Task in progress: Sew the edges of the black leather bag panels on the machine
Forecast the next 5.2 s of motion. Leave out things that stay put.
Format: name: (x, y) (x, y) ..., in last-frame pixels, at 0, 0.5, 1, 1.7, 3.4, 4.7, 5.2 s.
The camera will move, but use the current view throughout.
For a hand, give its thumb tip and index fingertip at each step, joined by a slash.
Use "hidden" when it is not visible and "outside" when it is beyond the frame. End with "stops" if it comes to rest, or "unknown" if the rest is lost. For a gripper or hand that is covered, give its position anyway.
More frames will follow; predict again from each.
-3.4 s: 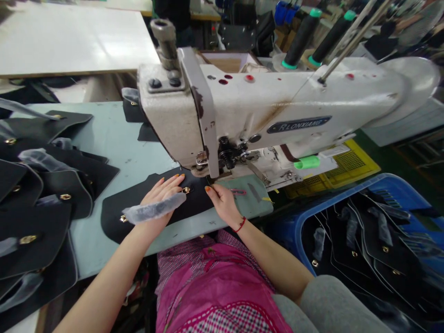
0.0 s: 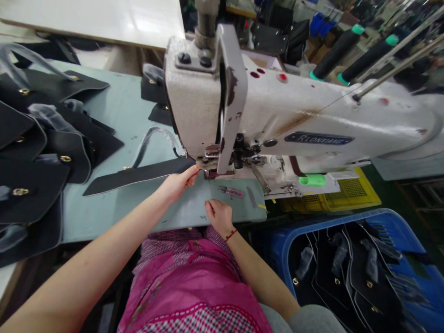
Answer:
narrow black leather bag panel with wrapped handle: (142, 174) (151, 194) (165, 212) (159, 216) (197, 223) hidden (171, 223)
sewing machine handwheel: (430, 125) (430, 125) (430, 125) (430, 125) hidden outside outside
left hand: (200, 168)/(190, 179) (200, 167)/(200, 177) (200, 169)/(208, 178) (198, 162)/(200, 153) unknown
right hand: (207, 204)/(207, 209) (208, 204)/(207, 209) (209, 206)/(209, 209) (198, 172)/(193, 183) (202, 179)/(213, 191) outside outside

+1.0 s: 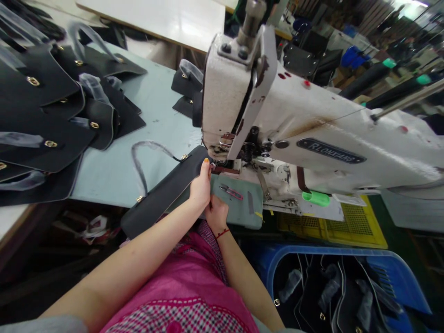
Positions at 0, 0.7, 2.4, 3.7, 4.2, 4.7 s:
narrow black leather bag panel with wrapped handle: (166, 191) (161, 192) (194, 209) hidden (170, 203) (147, 217)
left hand: (208, 161)/(214, 171) (208, 153)/(212, 145) unknown
right hand: (207, 200)/(206, 203) (206, 162)/(198, 173) (208, 170)/(215, 184) outside outside (238, 197)/(237, 186)

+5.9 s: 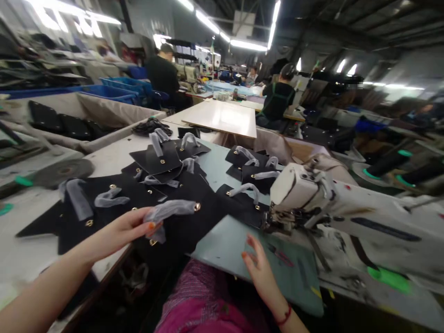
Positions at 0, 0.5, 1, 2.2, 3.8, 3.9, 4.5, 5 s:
wide black leather bag panel with wrapped handle: (173, 227) (200, 263) (233, 269) (246, 249) (244, 209) (243, 209) (247, 201) (244, 200)
right hand: (245, 252)/(247, 236) (257, 259)/(250, 255) (289, 264)/(276, 252) (276, 245)/(269, 235) (266, 224)/(255, 232) stops

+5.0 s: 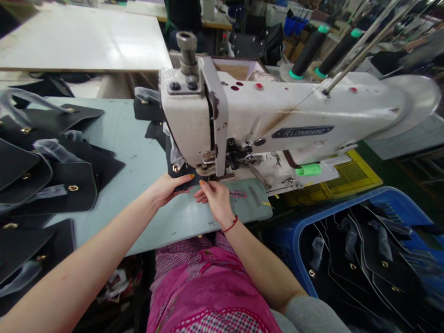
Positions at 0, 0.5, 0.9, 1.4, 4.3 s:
narrow black leather bag panel with wrapped handle: (155, 131) (155, 131) (155, 131) (155, 131) (146, 67)
wide black leather bag panel with wrapped handle: (178, 161) (176, 157) (173, 156) (162, 152) (162, 199)
pink thread snips: (237, 193) (237, 193) (237, 193) (237, 193) (230, 203)
left hand: (194, 176)/(194, 172) (192, 174)/(191, 170) (191, 173)/(189, 172) (191, 177)/(189, 177) (171, 85)/(173, 91)
right hand: (201, 179)/(197, 193) (201, 176)/(194, 188) (199, 175)/(192, 187) (199, 176)/(195, 189) (229, 205)/(226, 207)

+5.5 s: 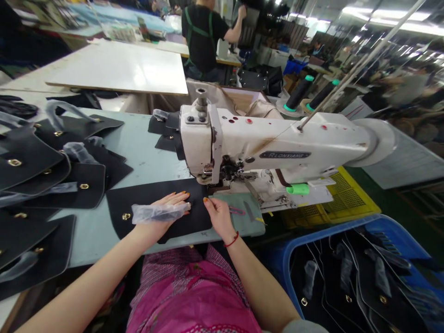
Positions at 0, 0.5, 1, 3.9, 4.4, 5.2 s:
wide black leather bag panel with wrapped handle: (160, 209) (163, 202) (162, 199) (152, 197) (158, 194) (164, 195)
left hand: (183, 211)/(190, 205) (184, 203)/(188, 195) (183, 198)/(186, 191) unknown
right hand: (206, 199)/(212, 212) (204, 191)/(211, 204) (203, 207)/(205, 216) (203, 199)/(206, 215) (201, 190)/(205, 207) (203, 187)/(203, 202)

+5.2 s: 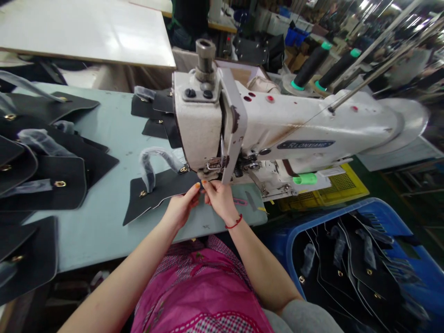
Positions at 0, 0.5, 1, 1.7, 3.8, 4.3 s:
wide black leather bag panel with wrapped handle: (160, 191) (160, 192) (162, 193) (157, 191) (187, 233) (206, 224)
left hand: (198, 186)/(199, 189) (200, 183)/(193, 197) (202, 185)/(196, 196) (200, 177)/(192, 190) (204, 180)/(209, 169) (196, 177)/(198, 173)
right hand: (203, 180)/(204, 196) (206, 182)/(204, 195) (206, 188)/(206, 196) (209, 212)/(208, 216) (200, 185)/(204, 199) (203, 190)/(211, 201)

